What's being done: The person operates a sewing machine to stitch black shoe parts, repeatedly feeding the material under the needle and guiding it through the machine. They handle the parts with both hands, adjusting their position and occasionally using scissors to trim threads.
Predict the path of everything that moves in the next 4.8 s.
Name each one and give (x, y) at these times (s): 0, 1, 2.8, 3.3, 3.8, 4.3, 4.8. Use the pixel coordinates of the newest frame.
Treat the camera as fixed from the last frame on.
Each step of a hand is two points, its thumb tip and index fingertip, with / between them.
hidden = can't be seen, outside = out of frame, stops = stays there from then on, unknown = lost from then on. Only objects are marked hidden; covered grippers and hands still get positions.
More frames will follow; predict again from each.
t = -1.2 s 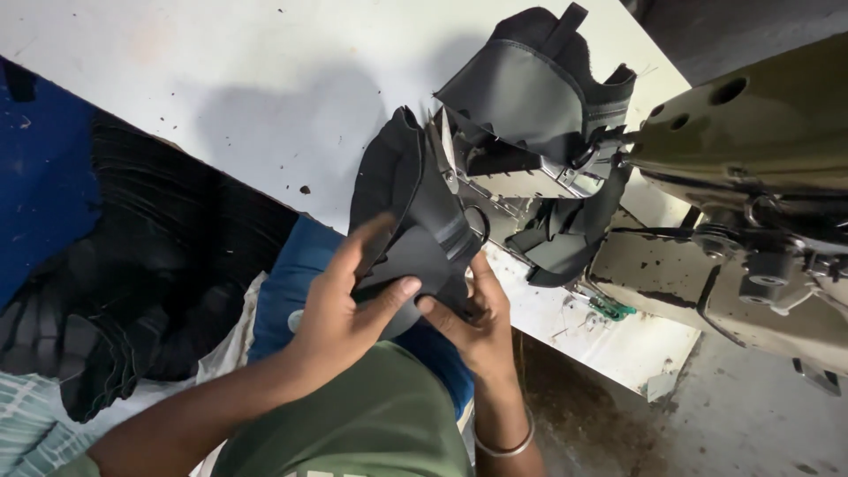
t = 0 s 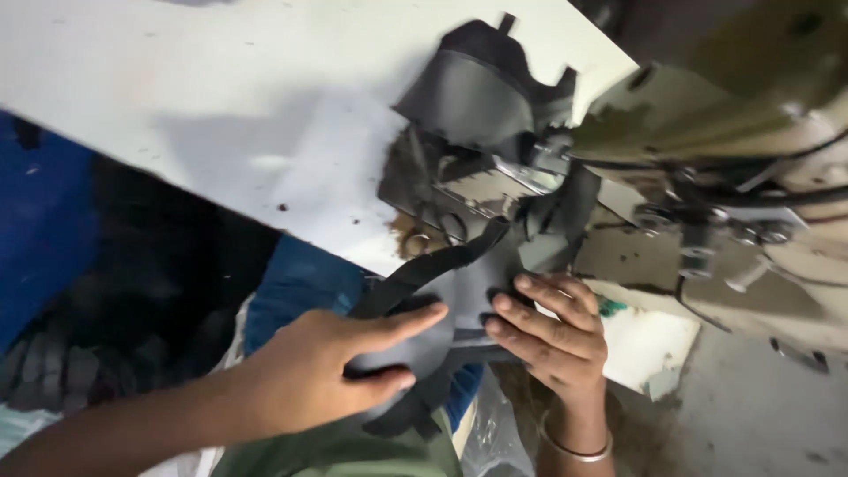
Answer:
black shoe upper: (444, 318) (491, 195) (504, 158) (507, 152) (527, 136) (515, 115) (484, 112)
left hand: (402, 380)/(447, 296) (471, 219)/(519, 180) (518, 188)/(515, 128) (509, 166)/(534, 117) (524, 152)/(540, 88) (529, 121)/(536, 59) (503, 135)/(472, 60)
right hand: (502, 336)/(501, 319) (548, 244)/(537, 209) (560, 140)/(557, 118) (489, 239)/(519, 238) (536, 211)/(562, 197) (552, 217)/(573, 201) (553, 186)/(569, 171)

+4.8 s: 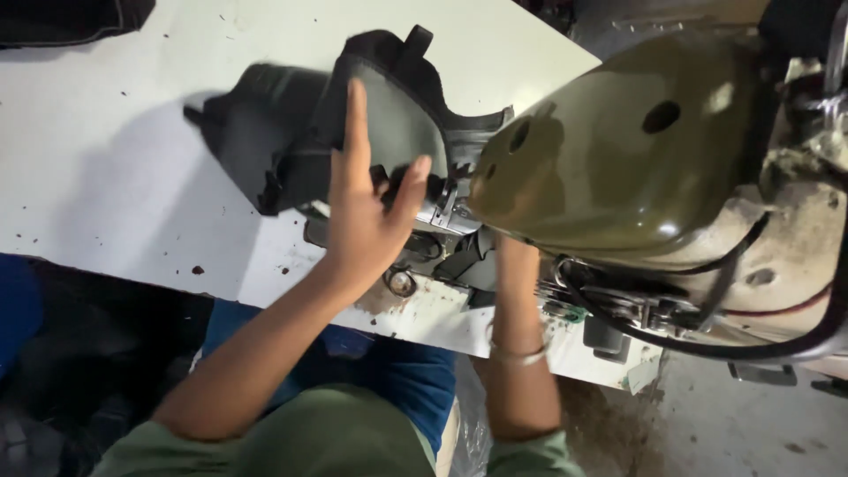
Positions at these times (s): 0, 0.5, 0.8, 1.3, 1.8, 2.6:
black shoe upper: (398, 133) (369, 131) stops
black shoe upper: (258, 126) (272, 143) (149, 88) outside outside outside
metal scissors: (404, 258) (363, 252) (357, 288) (347, 295) (336, 243) (345, 236)
left hand: (416, 162)/(361, 85) (269, 110)/(237, 42) (246, 163)/(218, 138) (183, 242)/(138, 209) outside (316, 347)/(312, 328)
right hand: (502, 187)/(518, 168) (400, 298)/(405, 262) (365, 327)/(372, 322) (344, 291)/(352, 291) (348, 289)/(368, 271) (369, 324)/(370, 302)

